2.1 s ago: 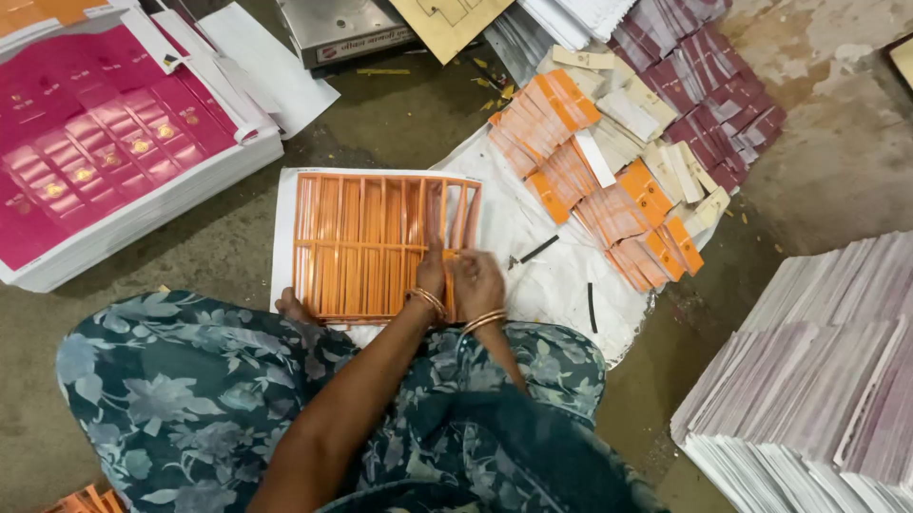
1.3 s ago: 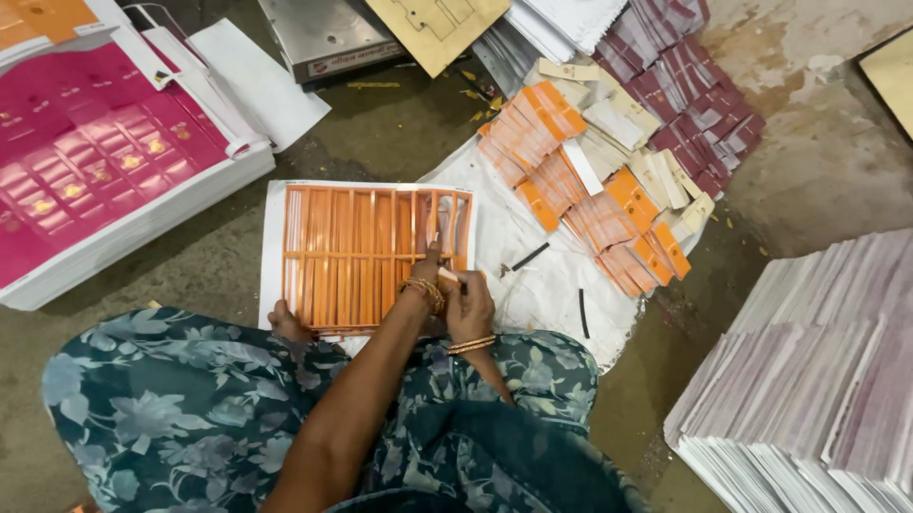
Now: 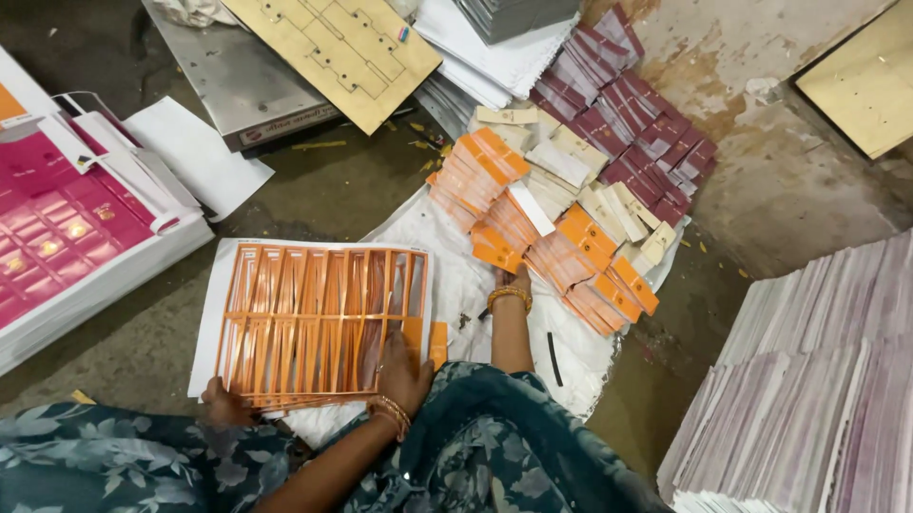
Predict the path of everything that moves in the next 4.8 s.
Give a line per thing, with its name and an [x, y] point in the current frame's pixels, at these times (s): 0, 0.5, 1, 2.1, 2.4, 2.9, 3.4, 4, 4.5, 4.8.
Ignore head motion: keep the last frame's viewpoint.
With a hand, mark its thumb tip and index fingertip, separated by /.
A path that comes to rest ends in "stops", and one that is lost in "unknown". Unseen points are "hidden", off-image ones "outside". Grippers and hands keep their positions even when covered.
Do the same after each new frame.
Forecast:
stack of orange die-cut skeleton sheets: [317, 321] [309, 317] [310, 315] [315, 314] [316, 317] [314, 323] [294, 328] [297, 327] [304, 322] [308, 327]
left hand: [430, 362]/[394, 327] [426, 349]/[388, 322] [419, 346]/[385, 318] [421, 348]/[389, 320] [425, 342]/[395, 325] [419, 320]/[398, 328] [387, 324]/[417, 336] [378, 332]/[385, 334] [375, 319]/[378, 308] [370, 327]/[380, 314]
right hand: [539, 247]/[527, 251] [523, 250]/[520, 262] [498, 269]/[507, 271] [478, 268]/[477, 246] [478, 255]/[483, 240] [437, 319]/[442, 326] [404, 333]/[405, 329] [393, 342]/[400, 350] [421, 337]/[415, 346] [415, 327]/[407, 336]

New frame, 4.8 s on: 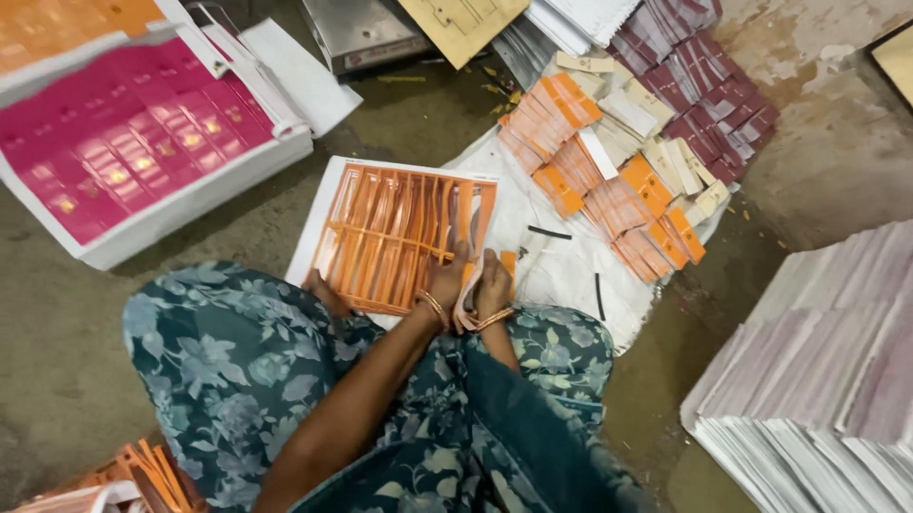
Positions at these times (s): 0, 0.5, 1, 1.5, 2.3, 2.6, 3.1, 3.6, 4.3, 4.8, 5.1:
stack of orange die-cut skeleton sheets: [397, 241] [390, 245] [388, 233] [381, 233] [351, 222] [352, 207] [357, 206] [358, 209] [359, 216] [362, 208] [363, 205]
small bundle of orange tags: [508, 269] [508, 269] [508, 269] [508, 269] [508, 269] [508, 269] [508, 269] [508, 269] [481, 265] [486, 246] [557, 181]
small bundle of orange tags: hidden hidden [463, 272] [460, 267] [560, 228] [555, 191] [545, 182] [543, 179] [543, 179] [543, 179] hidden
left hand: [459, 240]/[457, 238] [453, 254]/[466, 274] [451, 241]/[458, 268] [447, 239]/[468, 248] [397, 212]/[412, 233] [405, 211]/[420, 231] [415, 213]/[429, 234] [416, 217]/[431, 228] [419, 219]/[433, 239] stops
right hand: [488, 251]/[476, 261] [485, 248]/[470, 263] [461, 261]/[473, 261] [456, 267]/[466, 262] [588, 221]/[583, 226] [582, 202]/[577, 205] [571, 184]/[567, 199] [497, 245]/[510, 254] [487, 256]/[499, 241] [489, 231]/[497, 229] [570, 196]/[571, 195]

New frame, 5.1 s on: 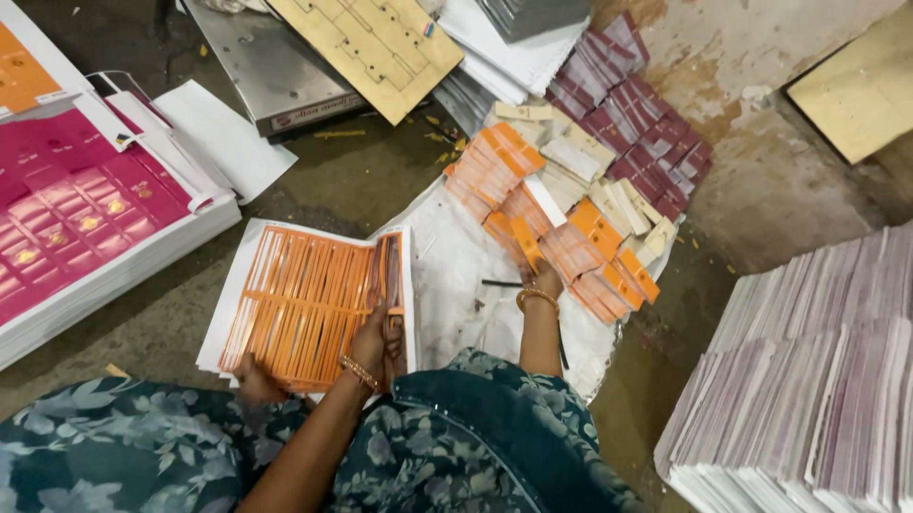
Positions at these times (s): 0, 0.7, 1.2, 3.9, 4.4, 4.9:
stack of orange die-cut skeleton sheets: [310, 306] [323, 299] [322, 299] outside stops
small bundle of orange tags: [525, 244] [509, 229] [509, 229] hidden hidden hidden
right hand: [539, 257]/[540, 255] [538, 229]/[547, 252] [491, 237]/[497, 232] [618, 384]/[597, 349] unknown

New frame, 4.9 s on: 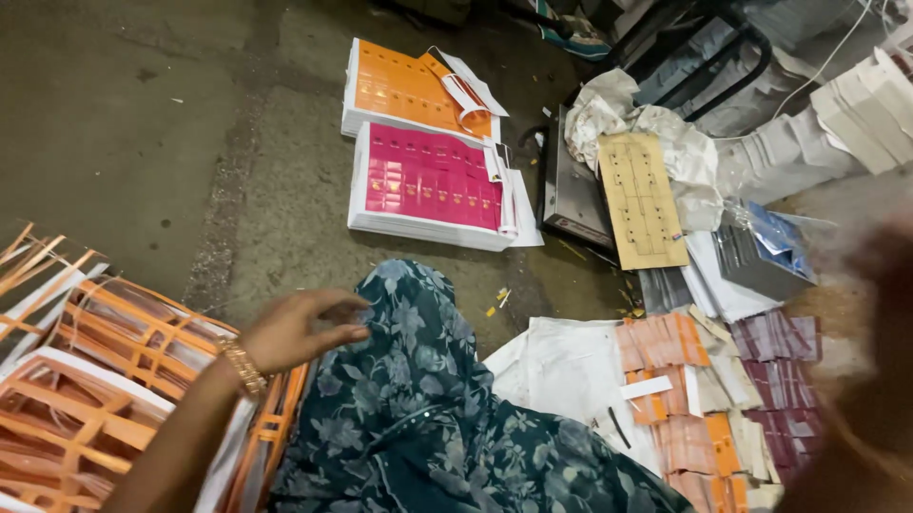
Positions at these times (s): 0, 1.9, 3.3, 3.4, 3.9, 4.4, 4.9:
batch of orange printed sheets: [414, 88] [414, 88] [436, 131] stops
curled white and orange paper scrap: [465, 100] [463, 80] hidden hidden hidden hidden hidden
left hand: [370, 340]/[369, 309] [552, 305]/[552, 306] [393, 114]/[382, 112] [386, 119]/[365, 113] [380, 127]/[373, 131] [390, 107]/[384, 125] [397, 91]/[392, 106]

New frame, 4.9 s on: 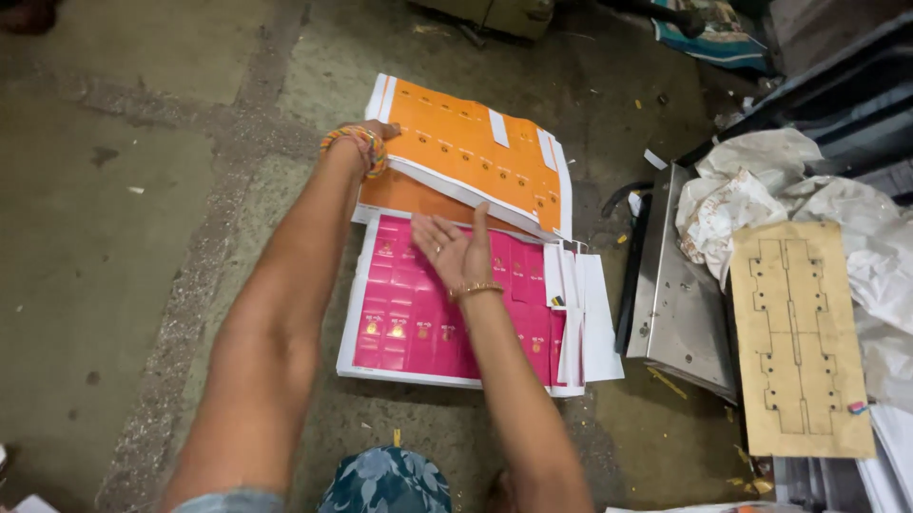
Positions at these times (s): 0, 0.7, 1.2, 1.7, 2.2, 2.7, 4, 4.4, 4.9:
batch of orange printed sheets: [468, 150] [472, 139] [522, 155] outside outside outside outside outside outside
orange tag with white back: [498, 128] [499, 112] [568, 117] [794, 446] outside outside outside outside outside
orange tag with white back: [546, 150] [553, 130] [648, 148] [666, 369] outside outside outside outside outside
left hand: [397, 125]/[392, 143] [383, 116]/[379, 117] [392, 124]/[384, 114] [560, 379]/[549, 352] outside/[575, 492] [480, 479]/[478, 465] outside/[493, 453] outside/[485, 453] outside/[479, 476]
right hand: [486, 204]/[437, 216] [550, 179]/[549, 175] [634, 218]/[637, 207] outside outside outside outside outside outside

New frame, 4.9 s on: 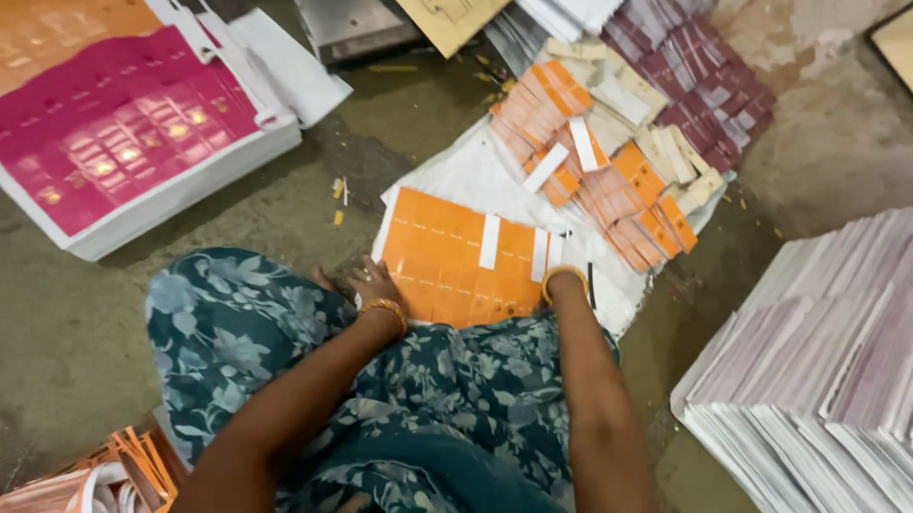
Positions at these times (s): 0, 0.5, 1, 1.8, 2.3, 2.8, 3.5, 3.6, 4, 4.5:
batch of orange printed sheets: [464, 262] [448, 275] stops
orange tag with white back: [489, 241] [496, 231] [492, 238] [495, 233] [506, 273] [499, 277] [495, 247] [500, 245] [538, 226] [582, 196]
orange tag with white back: [539, 255] [541, 248] [532, 263] [535, 273] [573, 243] [500, 266] [498, 250] [503, 248] [541, 226] [584, 197]
left hand: [392, 290]/[379, 261] [504, 277]/[492, 247] [478, 260]/[479, 247] [472, 240]/[479, 244] [486, 278]/[491, 280] [499, 266]/[511, 262] [483, 256]/[494, 256] [481, 252]/[490, 259] [518, 209]/[512, 225] [546, 196]/[525, 184]
right hand: [540, 275]/[562, 279] [526, 269]/[547, 271] [527, 264]/[536, 267] [528, 266]/[546, 266] [565, 243]/[578, 247] [496, 251]/[502, 260] [491, 249]/[485, 255] [498, 243]/[491, 246] [544, 229]/[545, 231] [589, 208]/[593, 211]

